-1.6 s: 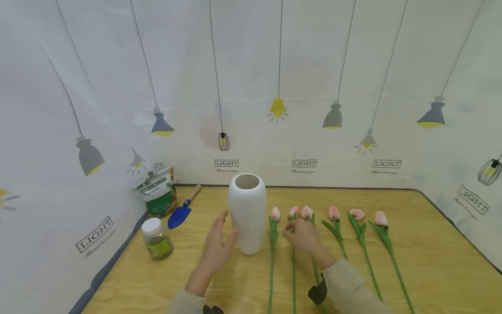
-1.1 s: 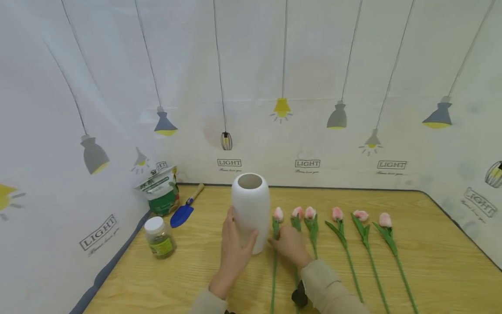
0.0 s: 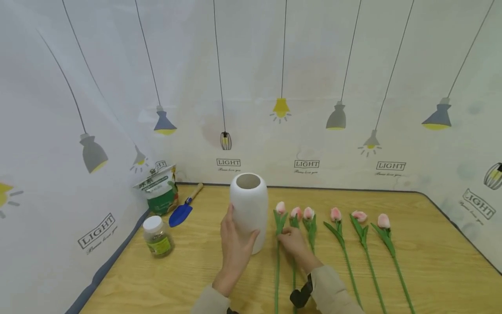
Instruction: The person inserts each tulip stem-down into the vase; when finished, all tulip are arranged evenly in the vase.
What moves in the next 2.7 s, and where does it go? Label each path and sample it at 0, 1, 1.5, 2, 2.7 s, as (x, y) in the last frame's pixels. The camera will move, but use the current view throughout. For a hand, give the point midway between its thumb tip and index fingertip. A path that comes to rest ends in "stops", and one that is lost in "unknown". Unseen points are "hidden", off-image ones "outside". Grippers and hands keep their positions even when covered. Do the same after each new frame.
pink tulip: (278, 237) (286, 205) (284, 182) (281, 145) (286, 96)
right hand: (278, 233) (286, 200) (283, 177) (281, 142) (285, 96)

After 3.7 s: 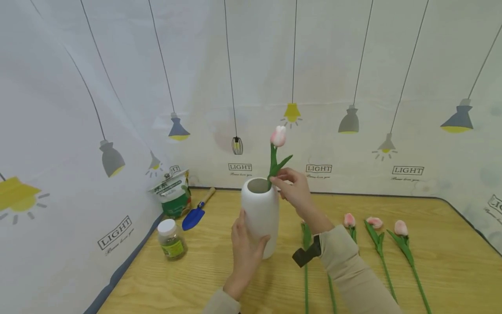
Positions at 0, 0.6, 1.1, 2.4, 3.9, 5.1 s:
pink tulip: (274, 167) (270, 170) (258, 176) stops
pink tulip: (306, 248) (306, 248) (306, 248) (306, 248) (307, 246) (314, 168)
right hand: (271, 176) (271, 180) (272, 178) (308, 220) (304, 237) (312, 163)

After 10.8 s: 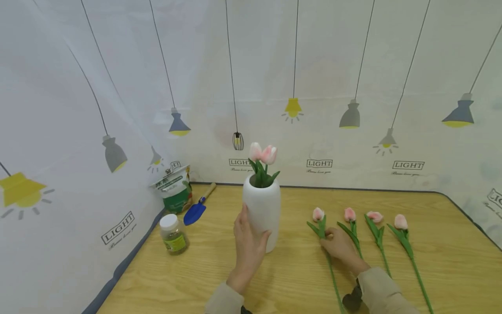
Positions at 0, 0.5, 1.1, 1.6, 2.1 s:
pink tulip: (324, 241) (328, 221) (330, 187) (320, 153) (313, 113)
right hand: (320, 234) (324, 211) (325, 179) (317, 147) (312, 111)

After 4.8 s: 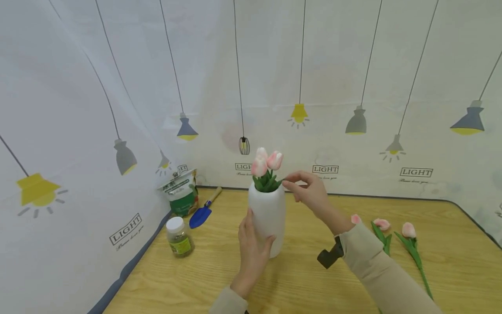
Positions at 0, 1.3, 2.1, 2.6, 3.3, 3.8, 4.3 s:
pink tulip: (357, 222) (357, 222) (359, 250) (351, 217) (323, 150) (326, 116) (306, 131)
right hand: (283, 180) (357, 241) (356, 246) (348, 211) (321, 146) (323, 115) (304, 131)

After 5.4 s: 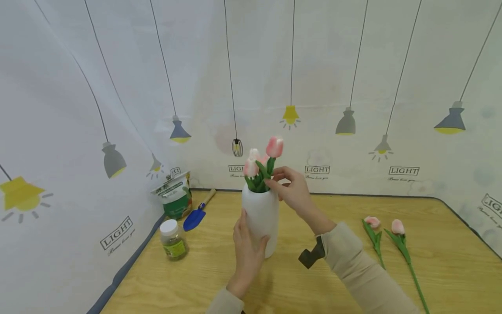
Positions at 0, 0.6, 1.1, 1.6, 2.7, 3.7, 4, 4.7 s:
pink tulip: (268, 174) (261, 181) stops
pink tulip: (377, 249) (377, 249) (377, 249) (377, 249) (377, 249) (367, 245) (361, 242) (332, 200)
right hand: (268, 177) (262, 185) (260, 182) (287, 183) (372, 245) (364, 244) (360, 240) (332, 198)

